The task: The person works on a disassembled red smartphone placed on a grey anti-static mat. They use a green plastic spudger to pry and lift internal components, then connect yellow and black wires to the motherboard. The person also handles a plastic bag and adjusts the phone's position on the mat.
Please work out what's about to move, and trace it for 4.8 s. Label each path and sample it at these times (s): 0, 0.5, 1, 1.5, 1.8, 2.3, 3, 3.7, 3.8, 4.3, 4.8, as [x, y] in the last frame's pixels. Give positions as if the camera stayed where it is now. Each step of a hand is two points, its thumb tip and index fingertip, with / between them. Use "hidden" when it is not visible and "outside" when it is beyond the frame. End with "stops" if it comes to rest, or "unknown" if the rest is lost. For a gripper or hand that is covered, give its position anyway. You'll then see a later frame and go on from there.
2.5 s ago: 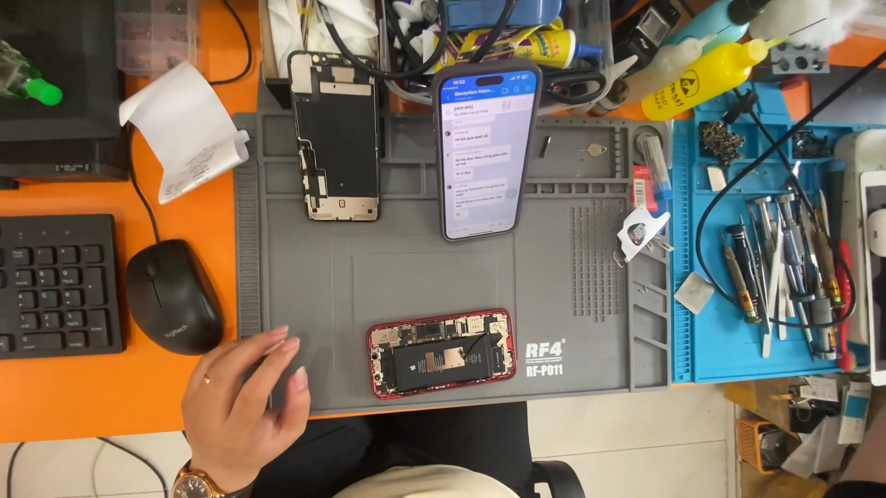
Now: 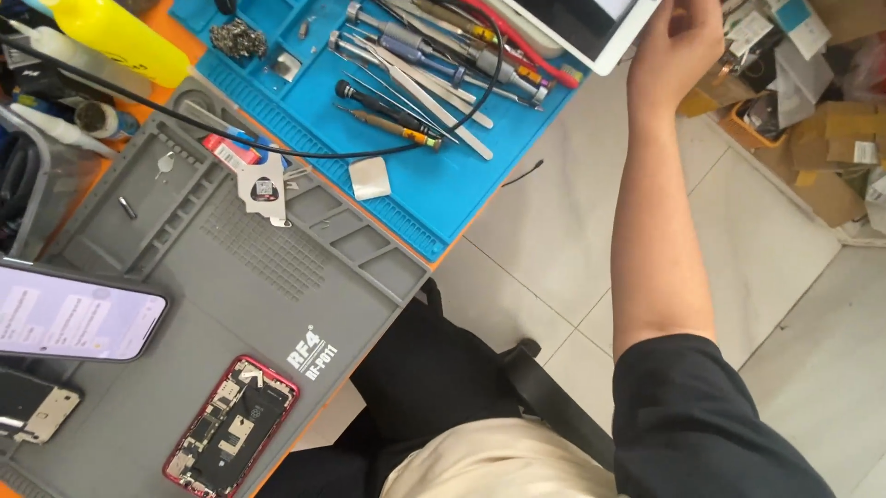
opened red smartphone: [231, 427] [231, 427] [231, 427] [231, 427] [231, 427] [231, 427] [252, 361] [265, 350] stops
green multimeter probe with red lead: hidden [588, 157] [750, 105] [356, 369] [348, 397] [338, 428] [383, 419] [169, 361] [167, 362] [181, 344] [190, 334]
green multimeter probe with black lead: hidden [592, 160] [756, 111] [357, 373] [353, 405] [348, 442] [395, 439] [519, 260] [429, 308] [328, 299] [299, 324]
right hand: outside [662, 48]/[647, 71] outside [451, 166]/[393, 226] [287, 251]/[217, 293] [326, 406]/[365, 401] [395, 404]/[409, 400] [530, 232]/[535, 235] [411, 316]/[423, 298] [294, 304]/[340, 281] [263, 331]/[314, 297]

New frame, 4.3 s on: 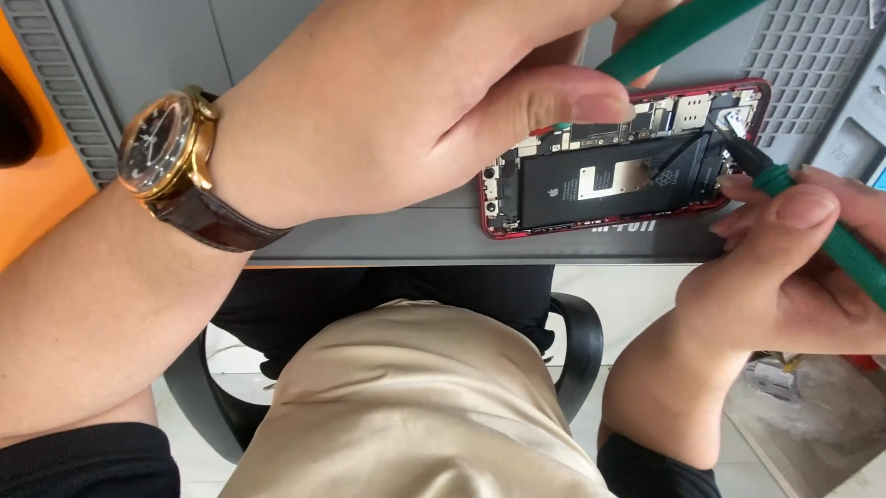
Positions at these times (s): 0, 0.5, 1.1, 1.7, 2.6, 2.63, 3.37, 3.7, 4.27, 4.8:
green multimeter probe with red lead: [664, 41] [718, 54] [732, 46] [728, 51] [727, 54] [728, 53] [726, 52] [725, 53] [732, 47] [625, 78]
green multimeter probe with black lead: [817, 221] [809, 234] [793, 233] [790, 229] [787, 235] [788, 235] [786, 235] [787, 235] [795, 233] [799, 293]
left hand: [570, 239]/[575, 198] [564, 216]/[568, 176] [549, 203]/[553, 169] [548, 196]/[552, 164] [542, 184]/[551, 151] [542, 183]/[550, 151] [527, 171]/[536, 142] [527, 163]/[536, 134] [526, 151]/[535, 123] [581, 140]/[579, 99]
right hand: [822, 191]/[797, 191] [817, 208]/[797, 193] [781, 175]/[770, 203] [774, 163]/[738, 196] [764, 173]/[772, 202] [764, 174]/[771, 201] [763, 172]/[767, 198] [763, 176]/[769, 198] [780, 166]/[779, 193] [725, 197]/[718, 208]

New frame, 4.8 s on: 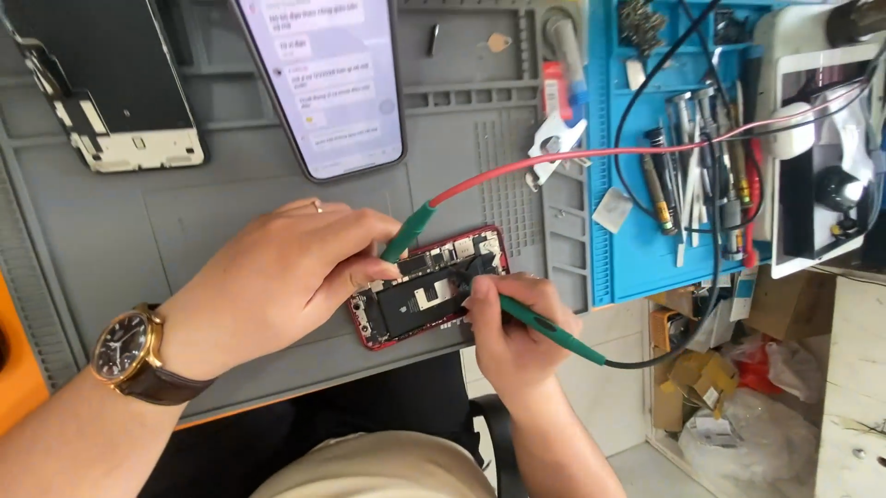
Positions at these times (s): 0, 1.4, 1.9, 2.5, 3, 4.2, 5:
green multimeter probe with red lead: [406, 237] [405, 229] [472, 328] [755, 351] [832, 357] [715, 364] hidden
green multimeter probe with black lead: [540, 325] [535, 325] [592, 396] hidden hidden [691, 264] hidden
left hand: [391, 271]/[389, 250] [391, 266]/[380, 255] [454, 357]/[443, 332] [360, 354]/[370, 331] [190, 303]/[159, 273] [181, 340]/[146, 304] [173, 341]/[149, 307]
right hand: [482, 283]/[488, 289] [478, 283]/[486, 287] [560, 377]/[528, 343] unknown

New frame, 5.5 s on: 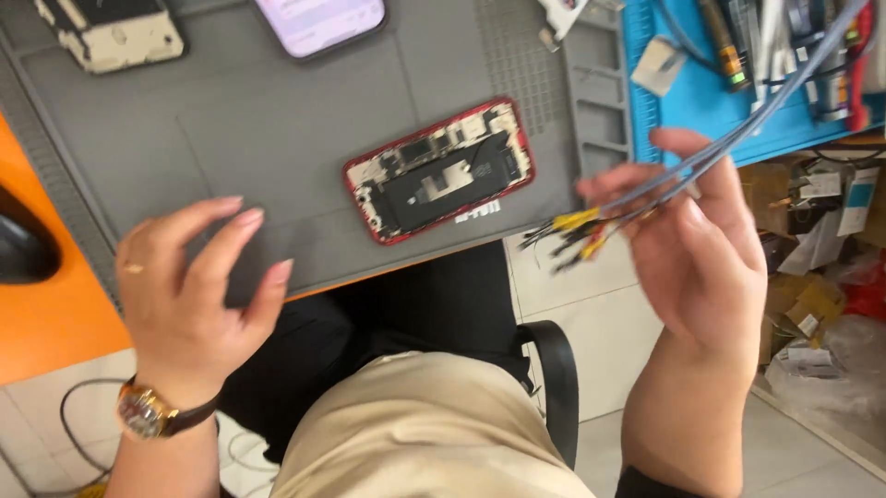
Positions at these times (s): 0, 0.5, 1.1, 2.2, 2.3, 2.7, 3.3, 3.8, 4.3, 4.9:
opened red smartphone: [439, 170] [439, 170] [439, 170] [439, 170] [439, 170] [439, 170] [439, 170] [439, 170] [436, 178] [470, 187]
blue power cable bundle with yellow and black connectors: [595, 224] [592, 229] [592, 229] [578, 231] [580, 232] [577, 221] [560, 234] [591, 218] [583, 205] [533, 218]
left hand: [276, 254]/[250, 217] [276, 262]/[257, 234] [323, 320]/[317, 311] [539, 281]/[546, 275] [534, 282]/[545, 278] [534, 264]/[532, 265] [481, 232]/[490, 263] [461, 258]/[413, 202] [405, 245]/[395, 173] [465, 243]/[429, 175]
right hand: [699, 203]/[665, 139] [641, 198]/[643, 174] [492, 305]/[524, 259] [548, 348]/[590, 371] [548, 322]/[596, 344] [565, 293]/[568, 295] [533, 260]/[549, 272] [556, 261]/[563, 258] [550, 239]/[547, 232] [482, 181]/[489, 183]

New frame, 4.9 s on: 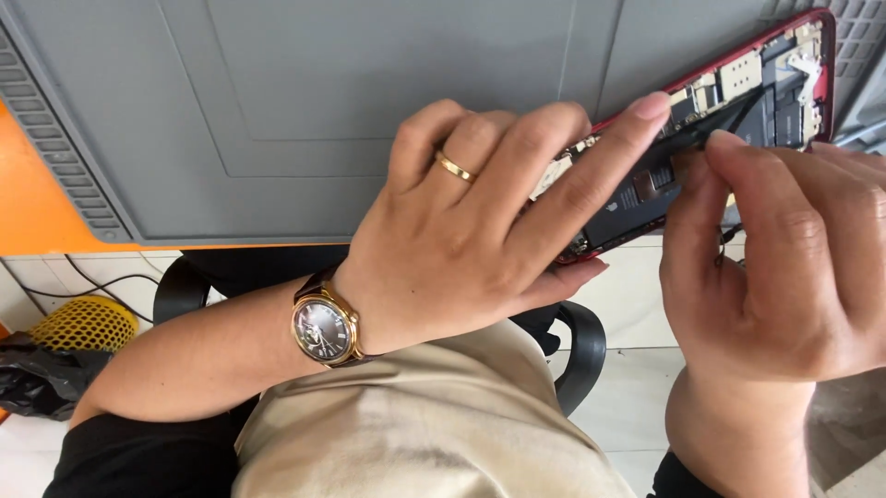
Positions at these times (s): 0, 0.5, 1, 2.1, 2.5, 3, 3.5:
opened red smartphone: [681, 145] [666, 148] [696, 162] [689, 147] stops
blue power cable bundle with yellow and black connectors: [734, 214] [763, 257] [780, 208] [805, 212] [810, 211] [807, 219] [785, 221]
left hand: [624, 226]/[645, 112] [588, 223]/[637, 118] [627, 268]/[651, 112] [612, 232]/[648, 114] [615, 226]/[649, 109] stops
right hand: [726, 149]/[723, 151] [709, 151]/[712, 141] [792, 194]/[775, 137] [745, 139]/[718, 136] [775, 156]/[706, 126] [761, 149]/[707, 130] [756, 158]/[700, 125]

